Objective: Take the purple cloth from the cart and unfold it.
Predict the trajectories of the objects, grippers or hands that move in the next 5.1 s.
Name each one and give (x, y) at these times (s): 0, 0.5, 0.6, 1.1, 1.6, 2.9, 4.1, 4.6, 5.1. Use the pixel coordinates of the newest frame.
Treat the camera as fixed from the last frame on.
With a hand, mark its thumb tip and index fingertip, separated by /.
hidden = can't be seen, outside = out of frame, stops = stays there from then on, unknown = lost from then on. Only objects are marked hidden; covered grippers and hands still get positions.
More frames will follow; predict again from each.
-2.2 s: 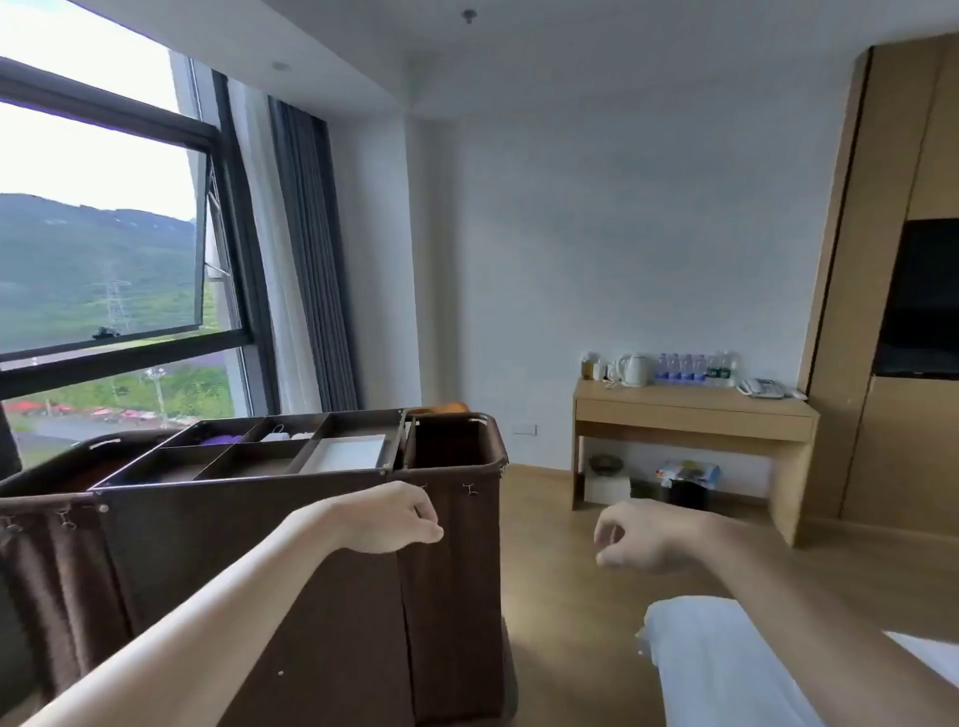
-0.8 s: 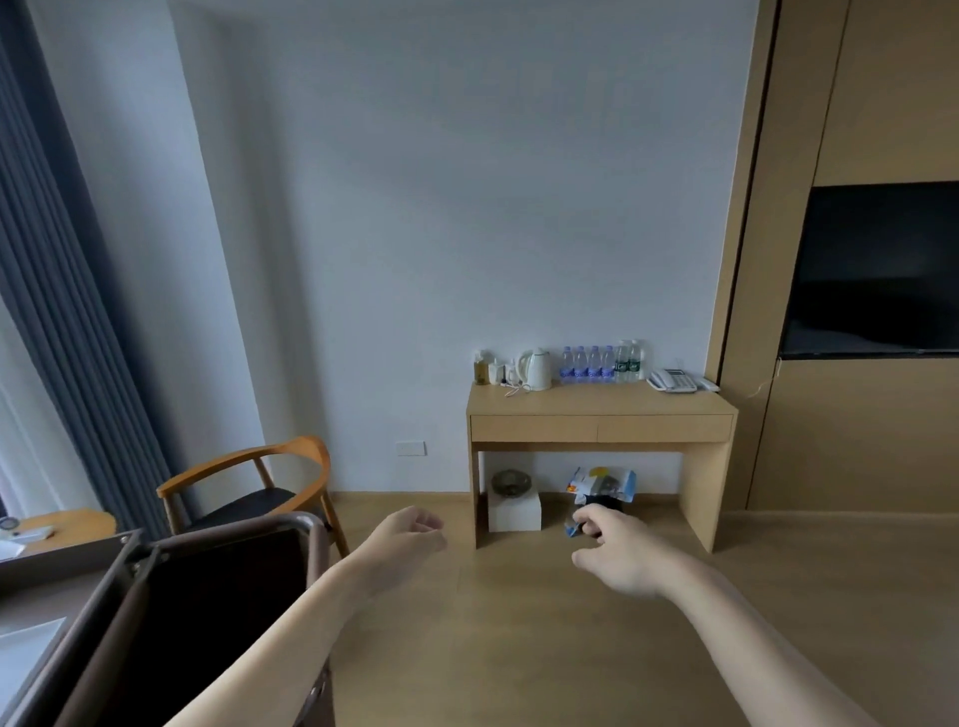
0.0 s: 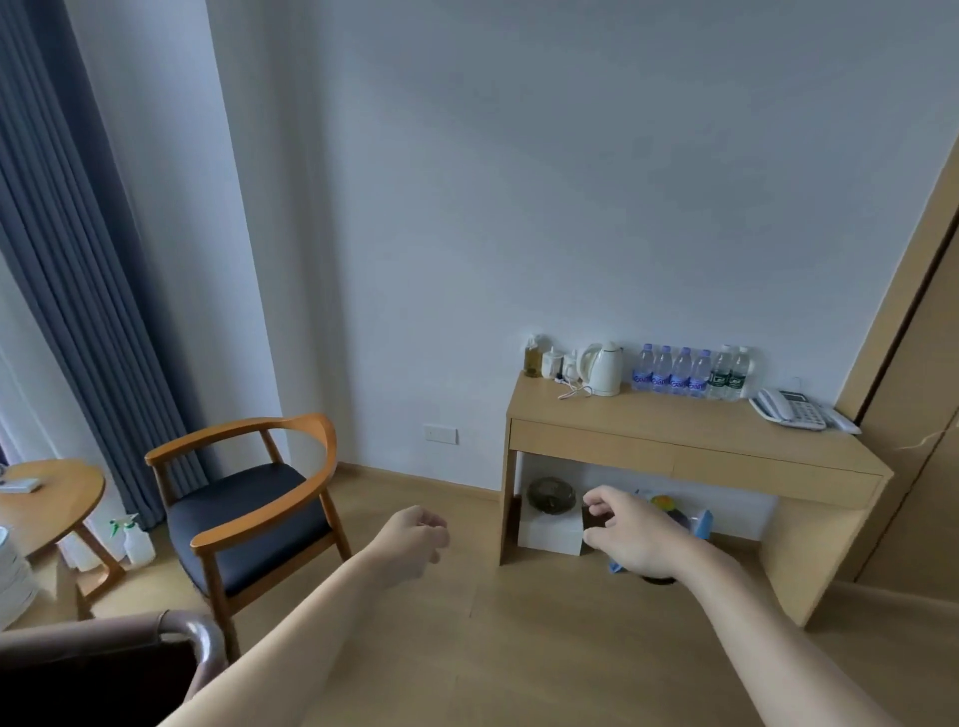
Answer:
left hand: (441, 534)/(443, 529) (427, 415)/(431, 411) (420, 401)/(424, 396) (366, 378)/(366, 372) (204, 401)/(200, 402) outside outside outside outside
right hand: (587, 525)/(583, 490) (526, 404)/(523, 387) (513, 394)/(511, 376) (429, 359)/(422, 353) (275, 377)/(263, 374) (41, 458)/(25, 462) outside outside outside

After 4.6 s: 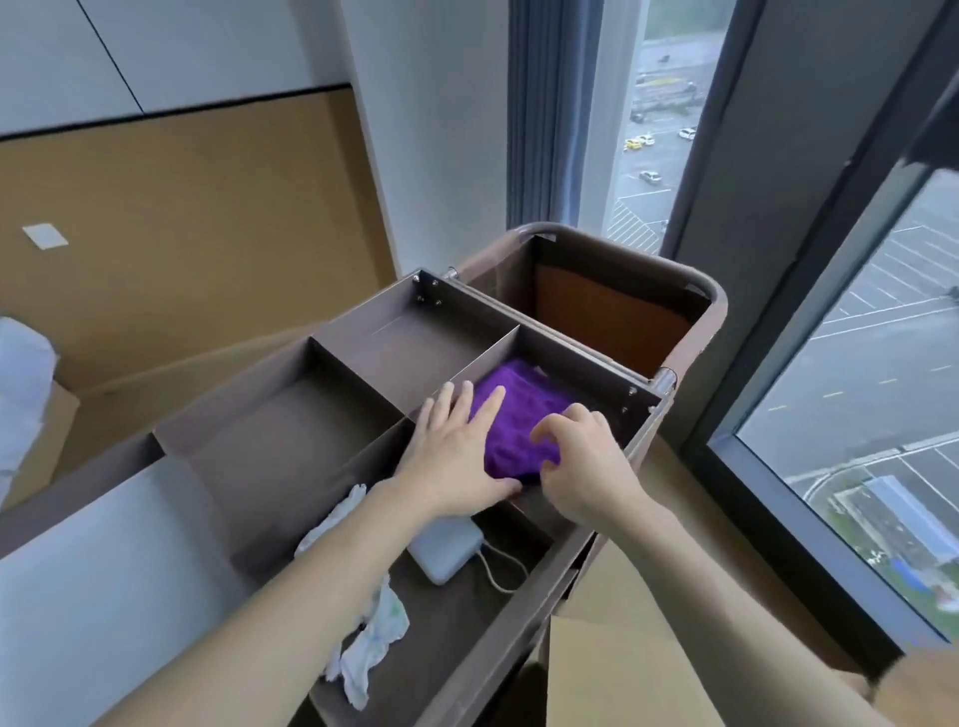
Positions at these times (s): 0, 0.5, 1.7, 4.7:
purple cloth: (517, 412) (518, 399) outside outside
left hand: (520, 477)/(497, 383) (515, 454)/(514, 402) outside outside
right hand: (546, 462)/(529, 436) (537, 446)/(526, 419) outside outside

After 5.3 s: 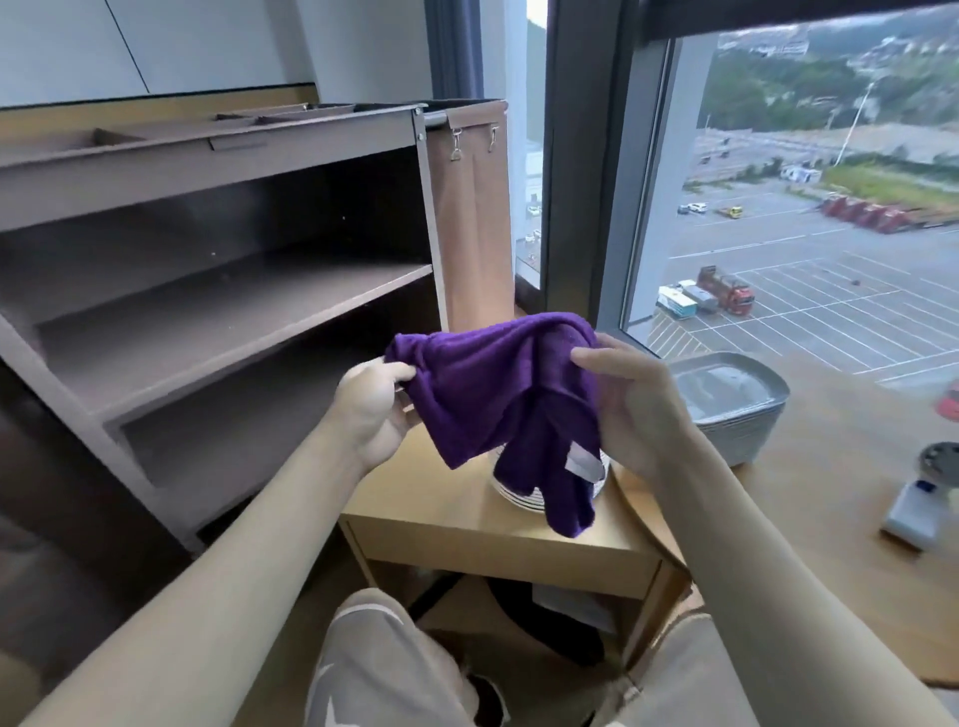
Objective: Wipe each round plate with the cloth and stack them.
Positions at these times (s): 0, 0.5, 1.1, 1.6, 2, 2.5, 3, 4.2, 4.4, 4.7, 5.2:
purple cloth: (517, 402) (587, 445) (575, 472) (537, 427) (607, 413) (589, 347) (578, 373) (581, 365) (608, 384) (569, 423) (539, 382)
left hand: (413, 377)/(436, 353) (559, 406)/(564, 369) (575, 457)/(553, 412) (531, 411)/(523, 395) (488, 390)/(496, 375) (505, 393)/(498, 350) (500, 396)/(491, 354) (492, 396)/(491, 358) (493, 394)/(489, 356) (498, 381)/(490, 354) (493, 386)/(494, 351)
right hand: (564, 362)/(547, 341) (618, 423)/(580, 371) (572, 439)/(573, 403) (519, 433)/(547, 384) (603, 420)/(620, 374) (596, 367)/(582, 315) (583, 382)/(563, 354) (554, 366)/(560, 355) (578, 380)/(581, 371) (553, 409)/(547, 401) (512, 369)/(517, 352)

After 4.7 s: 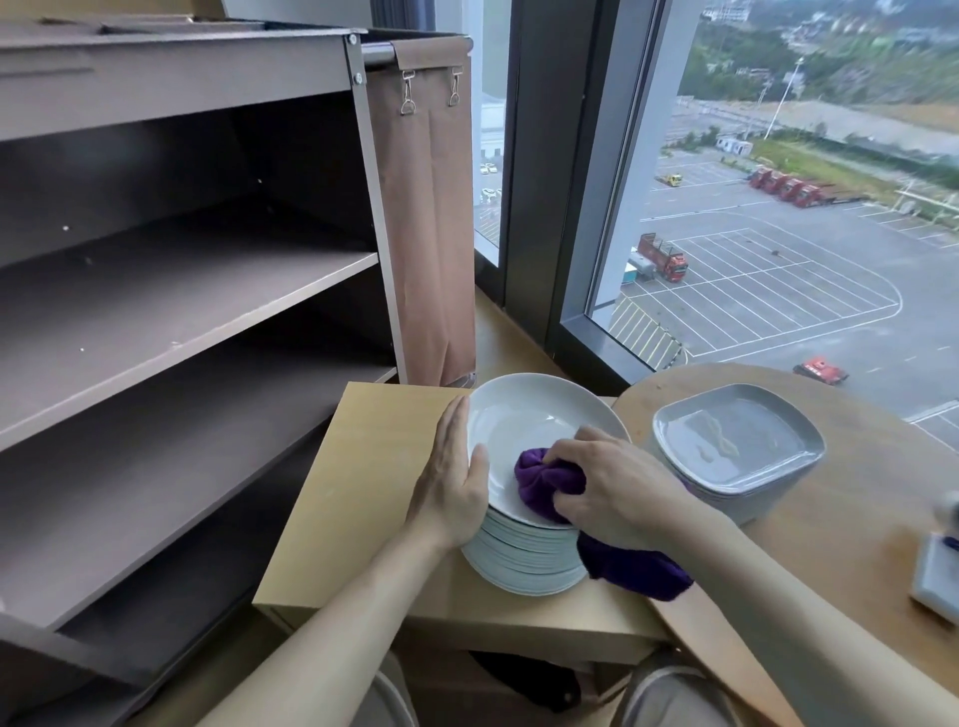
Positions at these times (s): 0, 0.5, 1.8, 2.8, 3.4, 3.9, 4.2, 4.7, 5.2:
purple cloth: (577, 510) (528, 436) (551, 423) (517, 448) (603, 464) (577, 481) (592, 472) (596, 491) (591, 490)
round white plate: (545, 450) (545, 450) (545, 450) (545, 450) (545, 450) (545, 450) (545, 450) (535, 441) (448, 424)
left hand: (476, 443)/(462, 397) (469, 448)/(468, 397) (468, 465)/(461, 395) (473, 437)/(468, 394) (468, 449)/(459, 395) (468, 426)/(466, 380) (455, 418)/(475, 387) (447, 397)/(457, 399) (352, 407)/(364, 404)
right hand: (555, 490)/(543, 474) (493, 420)/(497, 393) (516, 414)/(521, 388) (481, 436)/(485, 412) (577, 448)/(576, 419) (549, 460)/(556, 424) (576, 462)/(584, 418) (588, 468)/(596, 427) (581, 466)/(588, 426)

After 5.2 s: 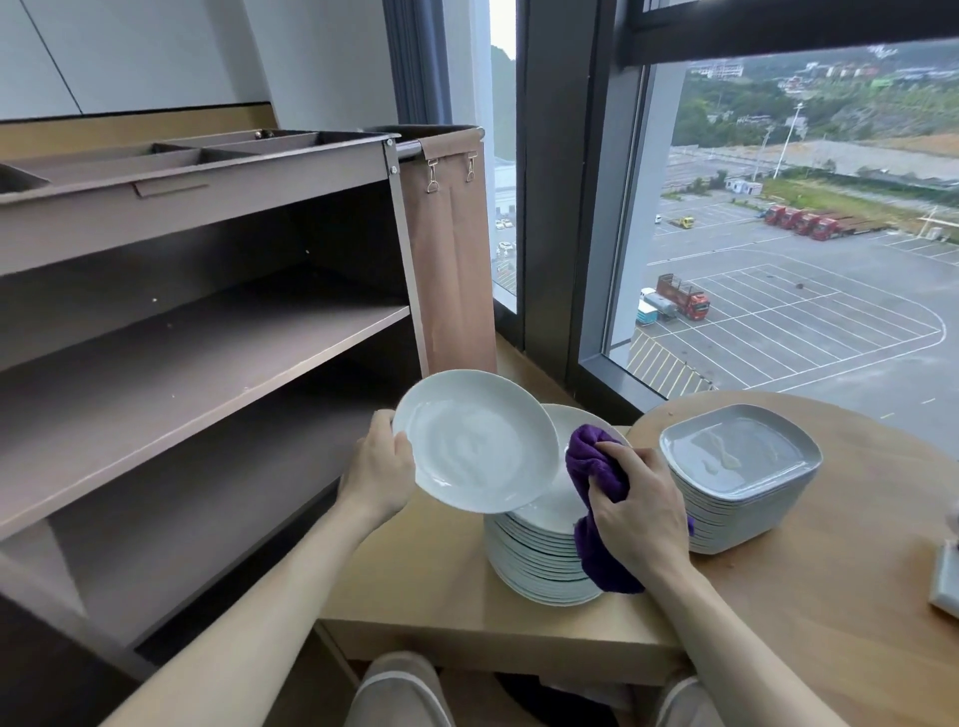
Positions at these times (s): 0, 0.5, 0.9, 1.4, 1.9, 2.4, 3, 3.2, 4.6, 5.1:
purple cloth: (604, 498) (605, 505) (603, 502) (601, 505) (597, 507) (539, 464) (609, 509) (570, 519) (538, 498) (594, 440)
round white plate: (477, 441) (402, 475) (411, 536) (413, 546) stops
left hand: (397, 430)/(406, 428) (340, 513)/(342, 503) (354, 563)/(349, 549) (369, 557)/(342, 569) (501, 473)/(495, 425) (493, 475)/(489, 423) (497, 479)/(483, 430) (493, 472)/(481, 432) (497, 459)/(480, 430) (492, 478)/(477, 433)
right hand: (593, 476)/(598, 441) (584, 479)/(586, 454) (582, 484)/(587, 456) (582, 485)/(584, 456) (576, 488)/(572, 467) (507, 460)/(514, 440) (586, 495)/(579, 483) (546, 502)/(537, 487) (504, 471)/(500, 449) (561, 433)/(556, 410)

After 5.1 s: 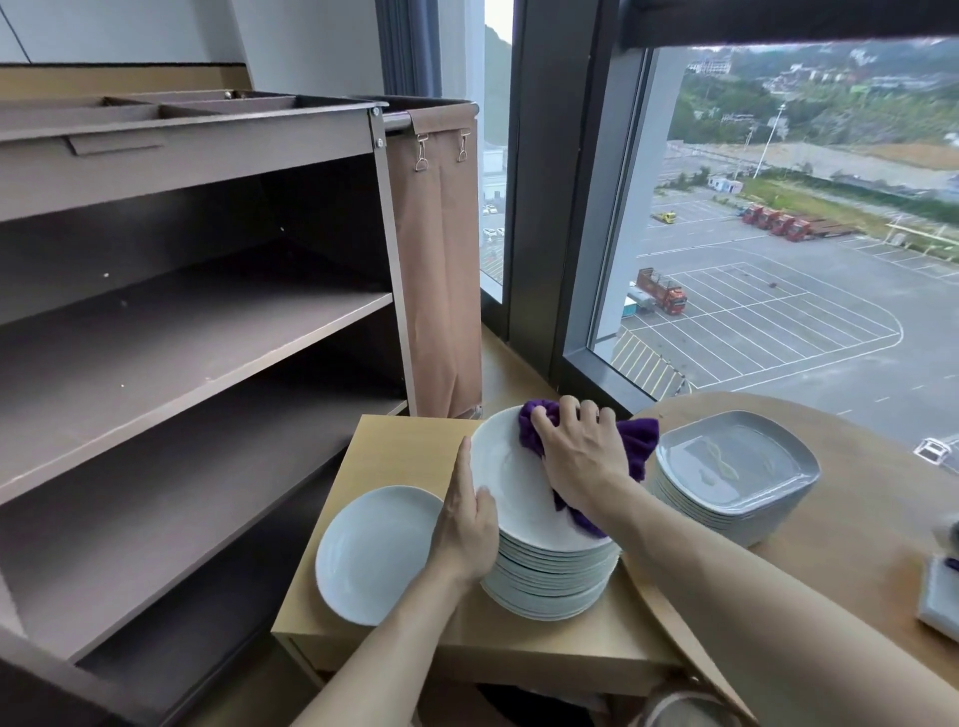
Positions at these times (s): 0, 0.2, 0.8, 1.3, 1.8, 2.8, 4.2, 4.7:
purple cloth: (587, 447) (630, 464) (562, 523) (570, 455) (617, 523) (597, 449) (613, 505) (615, 505)
left hand: (479, 486)/(464, 436) (481, 483)/(466, 436) (477, 466)/(467, 430) (478, 482)/(467, 437) (482, 478)/(474, 433) (479, 488)/(468, 436) (469, 458)/(474, 436) (480, 466)/(485, 433)
right hand: (553, 439)/(548, 413) (585, 463)/(578, 429) (505, 499)/(517, 492) (518, 435)/(530, 427) (556, 504)/(565, 492) (532, 430)/(546, 417) (545, 468)/(562, 456) (546, 468)/(566, 455)

